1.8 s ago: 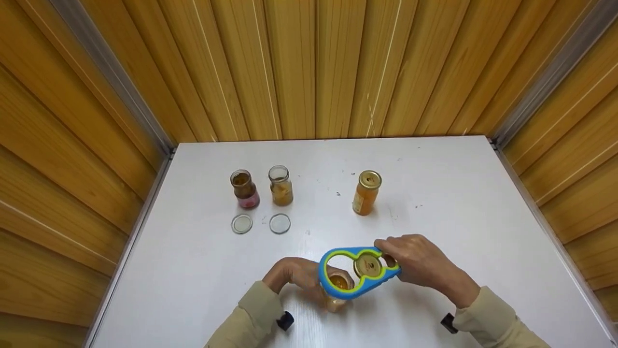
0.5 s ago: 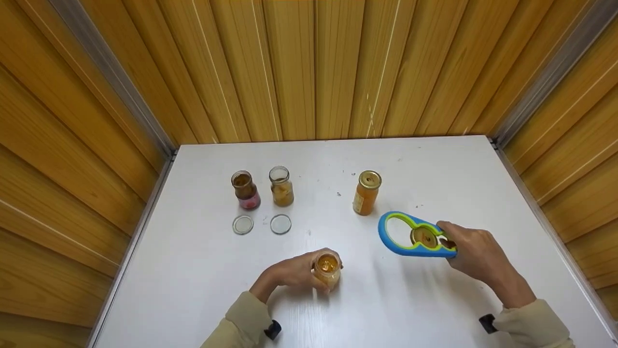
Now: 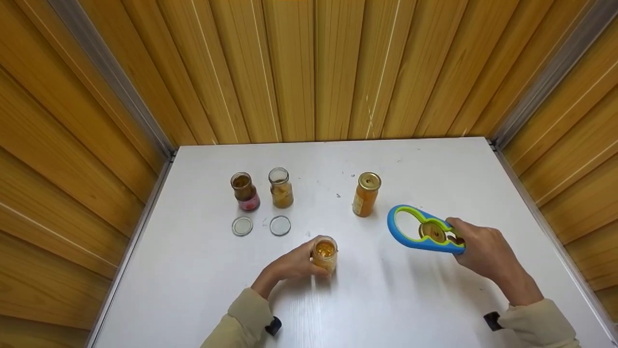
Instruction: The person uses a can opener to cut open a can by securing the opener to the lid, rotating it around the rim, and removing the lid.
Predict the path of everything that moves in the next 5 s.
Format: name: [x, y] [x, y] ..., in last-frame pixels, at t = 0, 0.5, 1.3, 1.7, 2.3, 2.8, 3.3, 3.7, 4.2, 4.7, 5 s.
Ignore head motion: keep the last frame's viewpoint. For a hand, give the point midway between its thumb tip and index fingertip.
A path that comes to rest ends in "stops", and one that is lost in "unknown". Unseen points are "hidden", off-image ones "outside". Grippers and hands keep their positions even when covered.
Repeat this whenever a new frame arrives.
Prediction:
blue and green jar opener: [427, 231] [431, 227] [440, 226] [441, 226] [444, 225] [445, 225] [445, 223] [444, 221] [442, 217] [439, 218] [432, 219]
glass jar of orange fruit with green label: [324, 256] [323, 235] [325, 201] [323, 190] [322, 182] stops
gold metal jar lid: [433, 232] [437, 228] [446, 227] [447, 227] [449, 226] [451, 226] [451, 224] [450, 222] [447, 219] [444, 220] [438, 221]
left hand: [336, 263] [334, 240] [335, 206] [332, 195] [331, 186] [330, 184] [329, 183] [324, 189] [322, 195] [326, 204] [331, 205]
right hand: [454, 240] [458, 237] [467, 236] [467, 236] [470, 237] [472, 237] [472, 235] [470, 233] [468, 229] [466, 230] [460, 230]

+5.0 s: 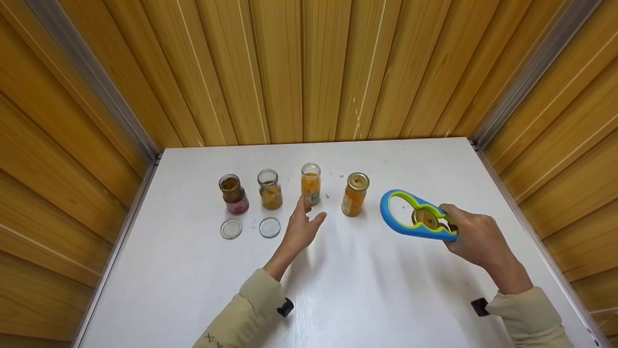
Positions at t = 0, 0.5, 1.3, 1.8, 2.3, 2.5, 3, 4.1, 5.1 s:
blue and green jar opener: [419, 217] [408, 219] [384, 231] [372, 240] [364, 248] [362, 251] [358, 255] [351, 264] [349, 266]
gold metal jar lid: [425, 218] [413, 221] [391, 233] [379, 240] [372, 248] [369, 250] [366, 254] [360, 262] [357, 265]
left hand: [320, 205] [332, 216] [356, 236] [359, 245] [360, 245] [361, 247] [363, 252] [365, 260] [364, 263]
right hand: [446, 226] [436, 227] [413, 237] [400, 244] [390, 252] [387, 255] [384, 258] [376, 264] [372, 266]

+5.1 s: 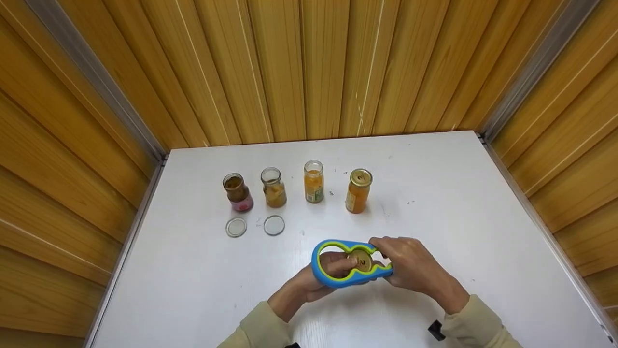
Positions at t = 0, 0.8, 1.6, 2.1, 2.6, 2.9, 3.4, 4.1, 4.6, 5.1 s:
blue and green jar opener: [352, 263] [360, 259] [383, 241] [399, 228] [411, 221] [416, 218] [420, 216] stops
gold metal jar lid: [359, 261] [339, 262] [315, 251] [304, 229] [306, 218] [309, 214] [314, 211] [315, 215] stops
left hand: [367, 259] [351, 259] [326, 243] [314, 231] [317, 221] [322, 215] [326, 212] [326, 215] stops
right hand: [375, 263] [383, 259] [408, 246] [422, 236] [435, 230] [441, 229] [445, 228] stops

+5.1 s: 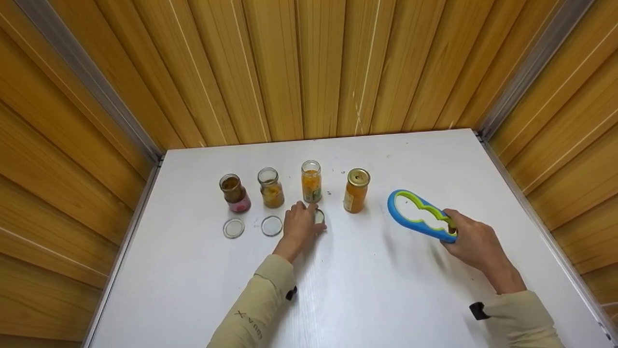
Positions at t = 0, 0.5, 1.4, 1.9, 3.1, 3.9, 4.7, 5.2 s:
left hand: [326, 219] [325, 222] [324, 221] [327, 213] [354, 191] [363, 188] [367, 188] [368, 192]
right hand: [448, 230] [449, 230] [453, 229] [455, 227] [461, 227] [455, 224] [452, 223] [449, 223]

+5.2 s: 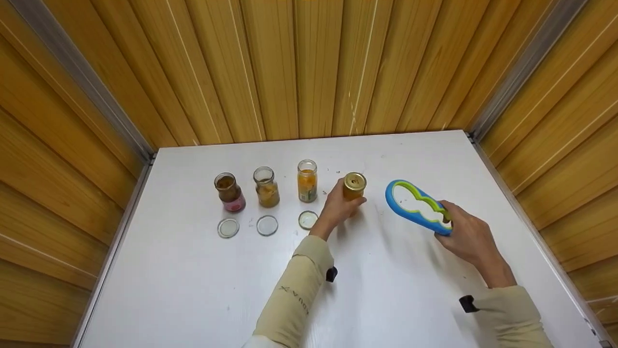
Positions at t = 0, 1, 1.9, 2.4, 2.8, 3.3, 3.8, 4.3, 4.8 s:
blue and green jar opener: [419, 208] [411, 206] [383, 214] [358, 228] [346, 238] [341, 242] stops
glass jar of orange preserves: [352, 194] [354, 214] [348, 240] [345, 250] [345, 256] [346, 262] [346, 263] hidden hidden
gold metal jar lid: [355, 181] [358, 202] [351, 227] [348, 238] [347, 243] stops
left hand: [364, 192] [367, 212] [362, 237] [358, 248] [358, 254] stops
right hand: [443, 222] [435, 220] [409, 225] [384, 235] [374, 242] [372, 247] [371, 250] [373, 252] [377, 252]

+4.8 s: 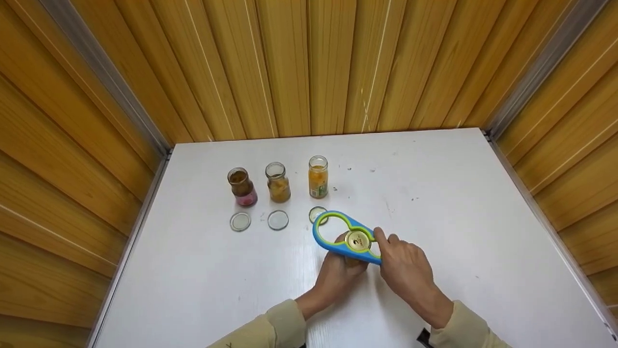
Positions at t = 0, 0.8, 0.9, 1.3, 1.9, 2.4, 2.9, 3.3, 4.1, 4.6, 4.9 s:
blue and green jar opener: [351, 239] [351, 244] [352, 245] [351, 248] [351, 254] [348, 263] [344, 289] [341, 293] [367, 261] [388, 242] [399, 231]
gold metal jar lid: [357, 241] [359, 248] [358, 249] [359, 252] [358, 257] [357, 263] [353, 281] [351, 284] [376, 255] [395, 238] [406, 230]
left hand: [368, 250] [370, 255] [370, 257] [370, 261] [370, 266] [368, 276] [351, 299] [352, 305] [350, 303] [343, 302] [339, 299]
right hand: [387, 249] [389, 261] [389, 262] [390, 266] [389, 268] [388, 259] [374, 263] [369, 264] [396, 249] [416, 239] [427, 231]

